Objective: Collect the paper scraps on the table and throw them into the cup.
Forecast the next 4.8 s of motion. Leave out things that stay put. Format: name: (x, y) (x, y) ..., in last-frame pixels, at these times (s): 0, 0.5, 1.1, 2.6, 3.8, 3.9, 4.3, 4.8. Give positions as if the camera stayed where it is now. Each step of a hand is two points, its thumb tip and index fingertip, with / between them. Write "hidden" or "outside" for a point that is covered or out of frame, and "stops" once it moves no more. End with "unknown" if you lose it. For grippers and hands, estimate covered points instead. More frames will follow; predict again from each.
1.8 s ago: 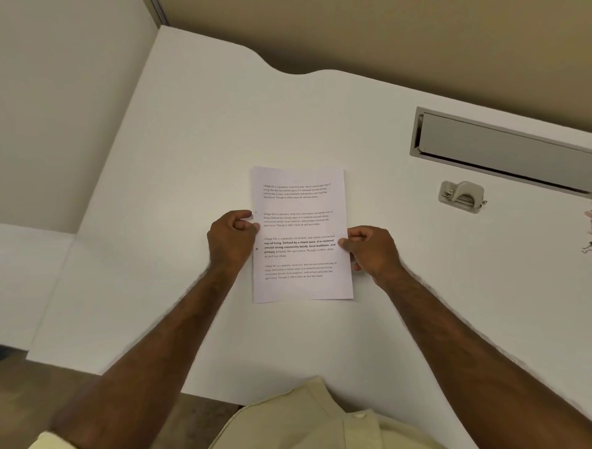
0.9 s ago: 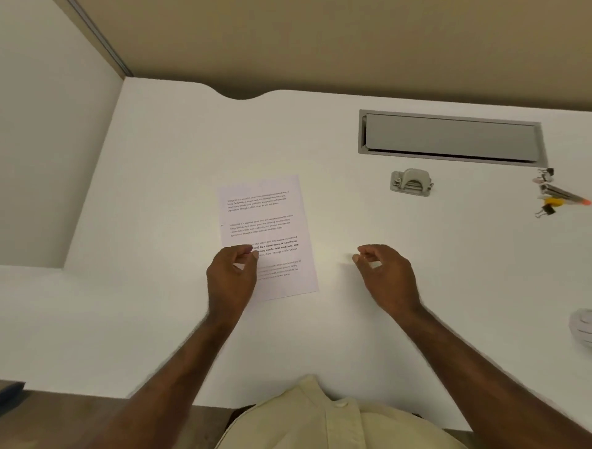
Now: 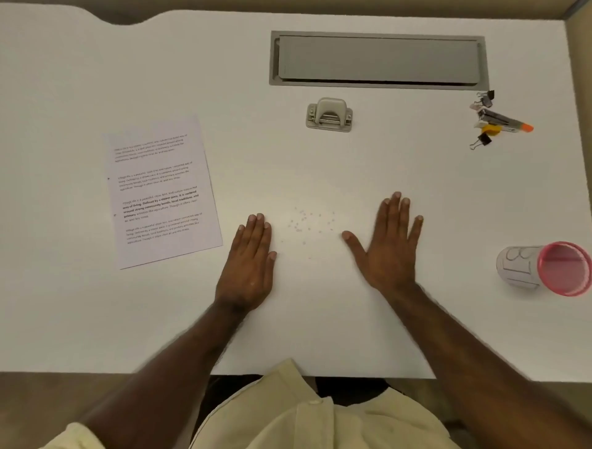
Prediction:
bunch of paper scraps: (311, 222) (296, 219) hidden (319, 229) (326, 227) (325, 226) (325, 226) (322, 230)
right hand: (349, 232)/(391, 203) (285, 267)/(304, 216) (283, 258)/(297, 213) (326, 273)/(326, 236) (322, 274)/(325, 236) (327, 252)/(331, 221) (328, 233)/(326, 211) (327, 229)/(326, 227)

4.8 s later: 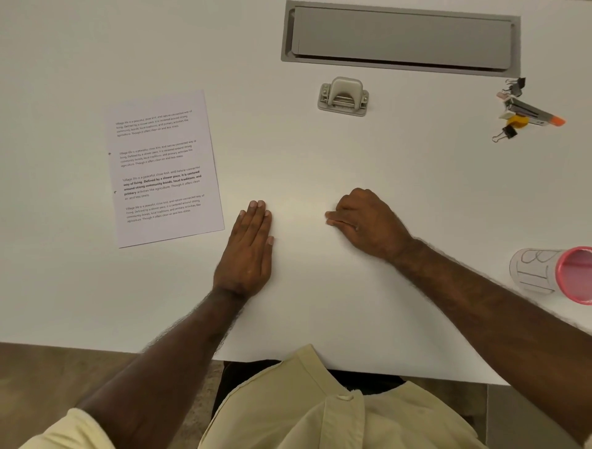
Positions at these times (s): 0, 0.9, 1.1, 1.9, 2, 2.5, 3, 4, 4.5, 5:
bunch of paper scraps: (327, 219) (370, 196) (406, 202) outside outside (576, 278) (576, 278) hidden hidden hidden
left hand: (266, 237)/(264, 210) (273, 239)/(265, 213) (312, 253)/(309, 221) (425, 284)/(440, 249) (425, 284)/(440, 248) (425, 282)/(439, 248) (427, 282)/(439, 247) (341, 276)/(348, 246) (329, 266)/(331, 237) (330, 267)/(331, 237)
right hand: (333, 219)/(332, 217) (372, 195)/(369, 198) (407, 203)/(405, 202) outside outside outside outside (415, 236)/(415, 230) (342, 213)/(344, 201) (342, 208)/(341, 208)

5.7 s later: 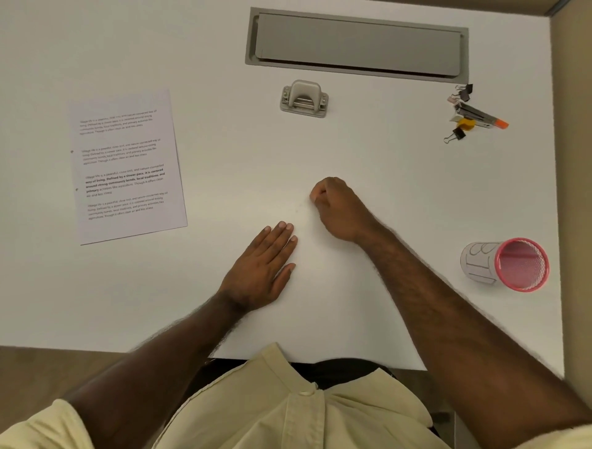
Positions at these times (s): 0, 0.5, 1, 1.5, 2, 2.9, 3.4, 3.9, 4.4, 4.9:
small clump of paper scraps: (313, 197) (401, 209) (529, 252) (538, 267) (508, 265) hidden hidden hidden hidden hidden
tiny paper scraps: hidden hidden hidden (298, 209) (298, 209) (298, 209) (289, 212) (309, 205) (309, 204) (330, 208)
left hand: (290, 262)/(292, 233) (355, 276)/(360, 237) (400, 291)/(403, 246) (400, 291)/(406, 246) (400, 291)/(404, 246) (339, 285)/(344, 250) (311, 280)/(309, 249) stops
right hand: (325, 197)/(318, 207) (409, 210)/(401, 214) (538, 256)/(530, 255) (548, 268)/(552, 272) (559, 281)/(549, 261) (347, 220)/(345, 220) (293, 239)/(293, 208) (306, 232)/(316, 200) (304, 233)/(315, 200) (343, 211)/(338, 205)

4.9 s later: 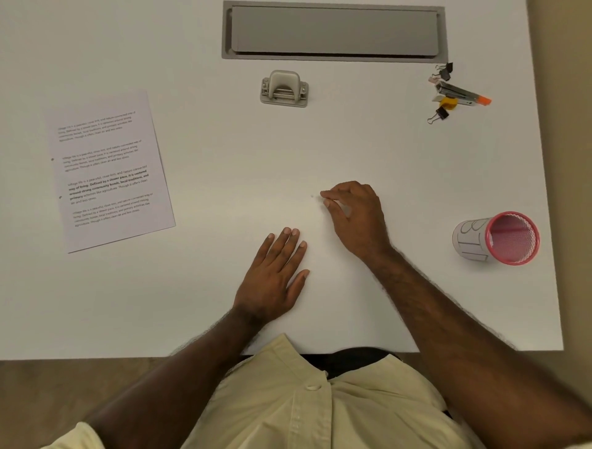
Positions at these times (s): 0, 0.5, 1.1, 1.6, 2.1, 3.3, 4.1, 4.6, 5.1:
tiny paper scraps: (318, 196) (312, 196) (318, 202) (433, 199) (530, 231) hidden hidden hidden hidden
tiny paper scrap: hidden hidden hidden (316, 195) (316, 195) (316, 195) (314, 195) (364, 204) (502, 223)
right hand: (331, 199)/(326, 193) (313, 196)/(314, 192) (330, 201)/(321, 207) (439, 200)/(432, 204) (539, 233)/(528, 234) (377, 199)/(380, 193) (325, 197)/(318, 200) (374, 205)/(366, 209) (515, 227)/(503, 225)

